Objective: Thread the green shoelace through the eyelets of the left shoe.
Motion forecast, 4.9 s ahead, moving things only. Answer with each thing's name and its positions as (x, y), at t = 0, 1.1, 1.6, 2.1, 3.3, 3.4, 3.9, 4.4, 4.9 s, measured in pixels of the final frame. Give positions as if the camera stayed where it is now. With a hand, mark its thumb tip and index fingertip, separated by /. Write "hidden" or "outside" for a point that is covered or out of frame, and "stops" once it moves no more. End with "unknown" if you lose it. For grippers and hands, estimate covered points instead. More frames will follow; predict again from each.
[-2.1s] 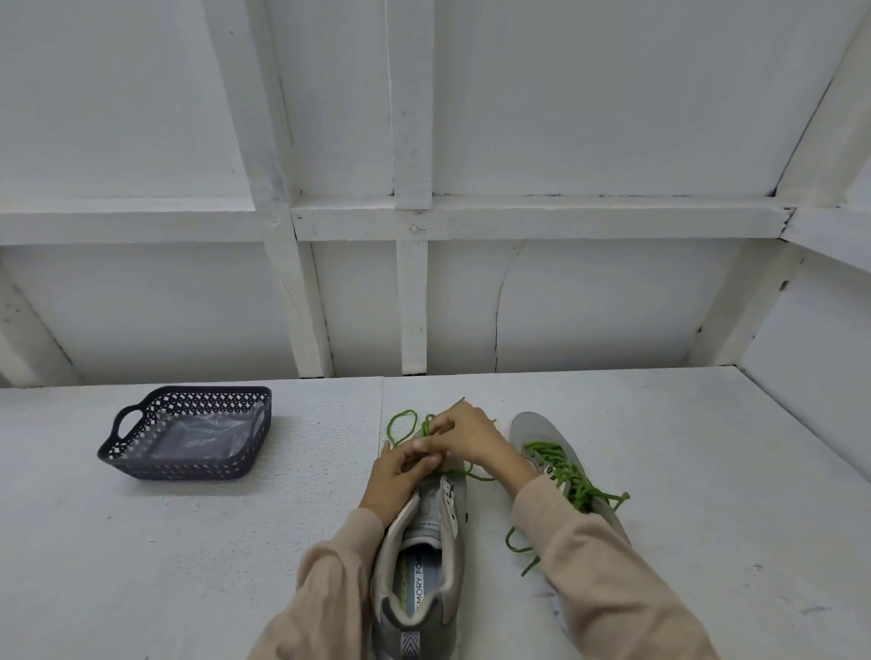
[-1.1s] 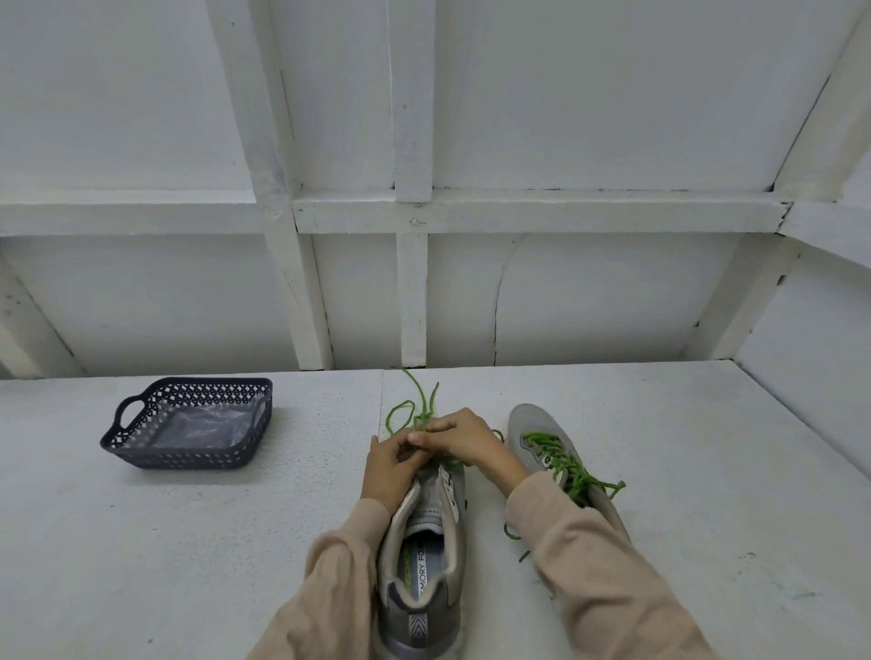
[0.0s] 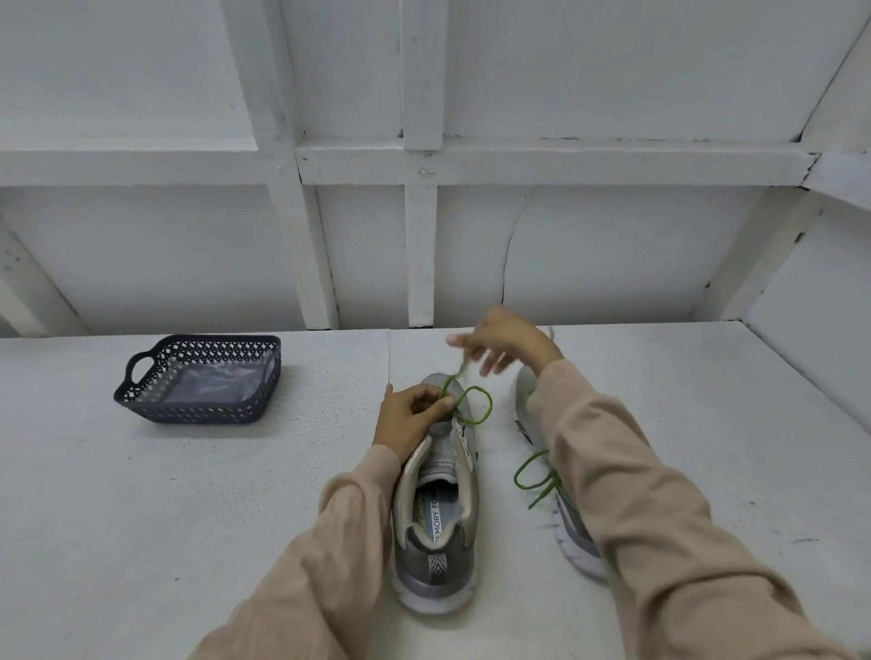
green shoelace: (456, 391) (440, 377) (434, 372) (430, 339) (433, 351) (431, 350) (429, 372) (431, 400) (425, 402)
left hand: (456, 397)/(449, 405) (455, 390)/(448, 398) (460, 418)/(443, 377) (462, 416)/(457, 396) (422, 359)/(423, 360) (408, 362)/(407, 366) (365, 393)/(368, 393) (362, 419)/(362, 419) (259, 436)/(255, 440)
right hand: (448, 342)/(473, 353) (431, 352)/(453, 382) (423, 331)/(430, 340) (417, 274)/(418, 278) (520, 320)/(518, 323) (536, 323)/(537, 321) (607, 324)/(624, 323) (639, 326)/(652, 312) (632, 300)/(632, 284)

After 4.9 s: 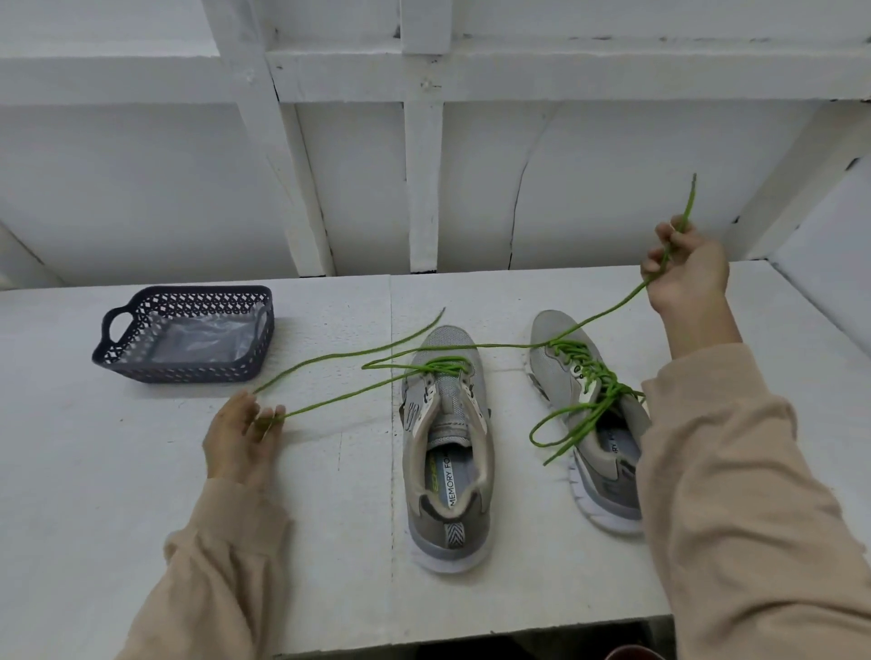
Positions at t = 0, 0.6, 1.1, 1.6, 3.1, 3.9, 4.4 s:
left hand: (257, 396)/(253, 401) (323, 335)/(327, 324) (393, 328)/(396, 321) (412, 328)/(419, 337) (422, 377)/(427, 376) (432, 377)/(437, 367) (426, 368)/(430, 365)
right hand: (668, 242)/(672, 223) (556, 276)/(541, 259) (466, 324)/(463, 327) (469, 353)/(466, 350) (468, 378)/(474, 389) (468, 372)/(465, 366) (471, 374)/(461, 363)

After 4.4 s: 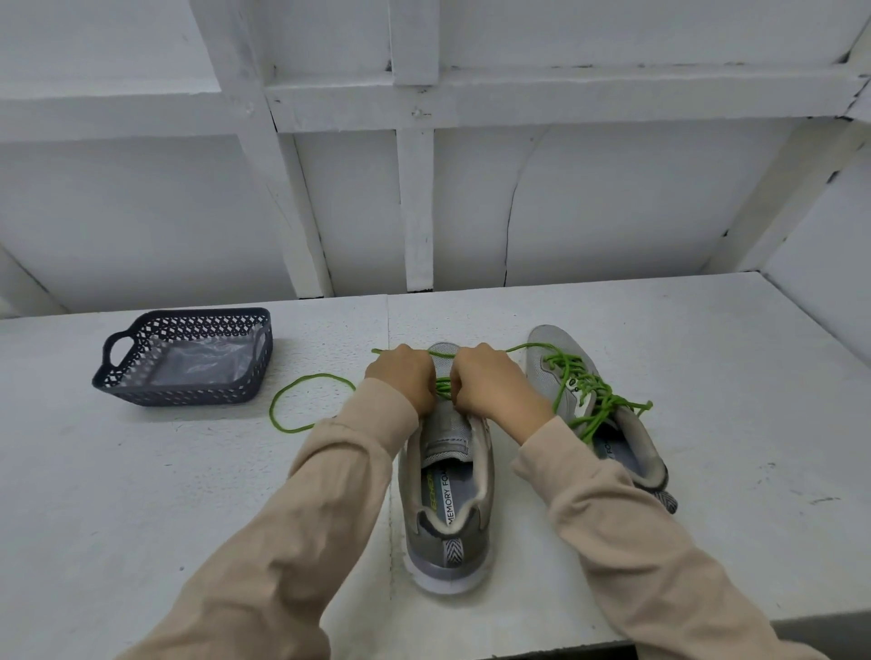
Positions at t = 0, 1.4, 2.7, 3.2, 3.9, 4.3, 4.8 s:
green shoelace: (444, 382) (429, 354) (454, 357) (452, 353) (439, 291) (450, 352) (443, 348)
left hand: (422, 385)/(426, 382) (469, 397)/(460, 364) (467, 385)/(471, 382) (472, 388)/(457, 360) (469, 388)/(462, 371) (473, 389)/(465, 365) (473, 397)/(458, 359)
right hand: (467, 390)/(457, 380) (446, 380)/(440, 369) (453, 360)/(482, 391) (440, 354)/(458, 362) (437, 157)/(430, 170) (430, 355)/(453, 376) (431, 309)/(430, 311)

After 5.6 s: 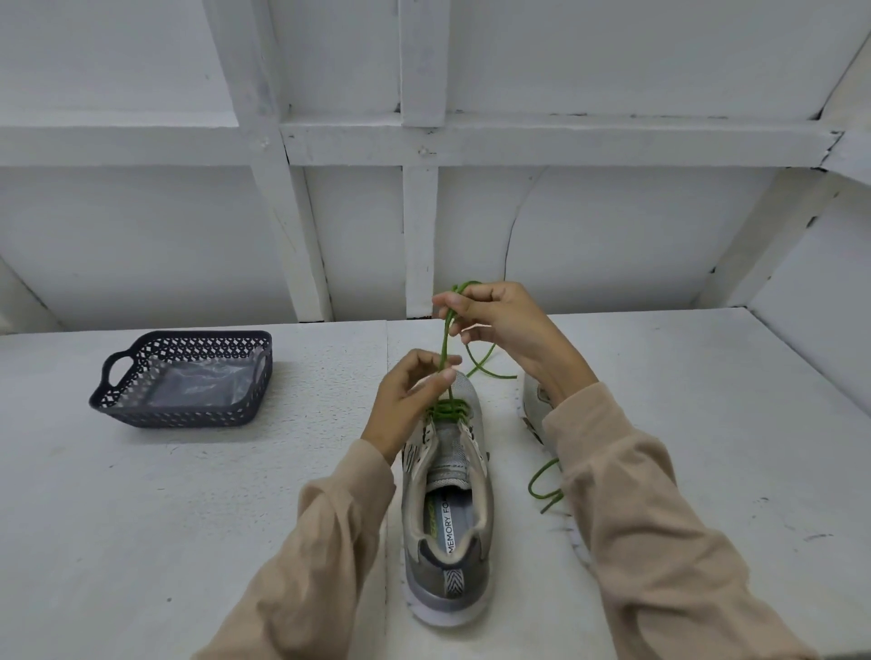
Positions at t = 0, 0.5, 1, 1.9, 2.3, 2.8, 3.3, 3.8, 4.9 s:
green shoelace: (446, 354) (441, 355) (431, 355) (447, 378) (447, 385) (452, 380) (448, 377) (446, 378) (446, 388)
left hand: (453, 375)/(446, 373) (451, 336)/(447, 332) (433, 321)/(430, 323) (383, 302)/(385, 285) (405, 300)/(418, 284) (328, 269)/(334, 254) (239, 247)/(242, 231) (287, 242)/(291, 227) (419, 430)/(424, 426)
right hand: (447, 301)/(437, 306) (488, 309)/(496, 291) (542, 326)/(532, 307) (523, 294)/(507, 271) (403, 328)/(406, 341) (494, 390)/(497, 394) (508, 401)/(505, 395) (494, 388)/(502, 392) (462, 417)/(464, 417)

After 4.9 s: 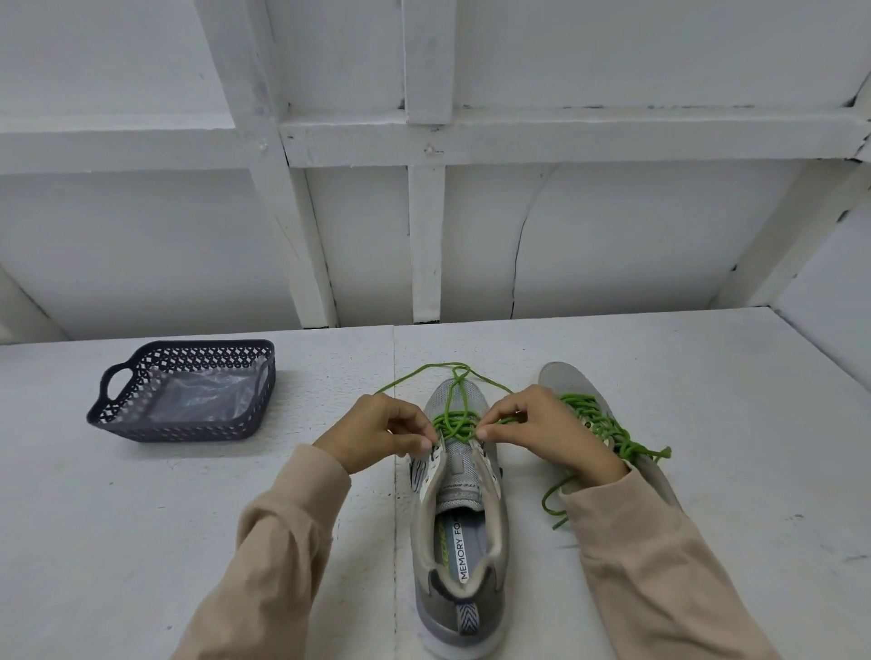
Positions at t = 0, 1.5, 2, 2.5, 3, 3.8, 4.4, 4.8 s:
green shoelace: (456, 401) (461, 401) (458, 402) (456, 400) (456, 398) (455, 395) (457, 389) (456, 374)
left hand: (427, 446)/(433, 442) (446, 446)/(447, 435) (436, 441)/(452, 430) (428, 439)/(448, 438) (440, 432)/(452, 431) (452, 440)/(447, 411) (486, 450)/(480, 422) (476, 431)/(480, 435)
right hand: (473, 432)/(475, 432) (469, 431)/(476, 440) (484, 437)/(479, 441) (478, 441)/(463, 435) (452, 449)/(450, 446) (448, 446)/(449, 431) (454, 429)/(452, 419) (449, 302)/(447, 293)

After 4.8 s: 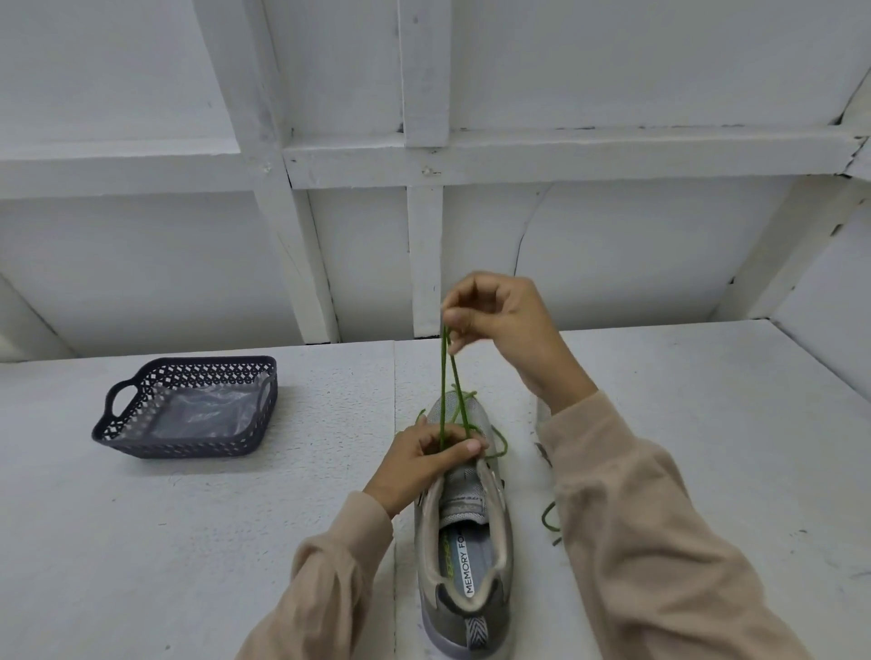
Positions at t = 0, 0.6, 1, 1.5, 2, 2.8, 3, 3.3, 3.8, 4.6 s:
green shoelace: (453, 389) (453, 395) (459, 405) (454, 404) (453, 404) (453, 412) (448, 397) (447, 353) (441, 356) (450, 382)
right hand: (446, 319)/(444, 310) (463, 323)/(454, 315) (480, 388)/(469, 387) (471, 390)/(462, 391) (438, 374)/(437, 376) (431, 400)/(441, 408) (431, 355)/(438, 366) (430, 257)/(430, 264) (421, 256)/(439, 265) (432, 342)/(445, 353)

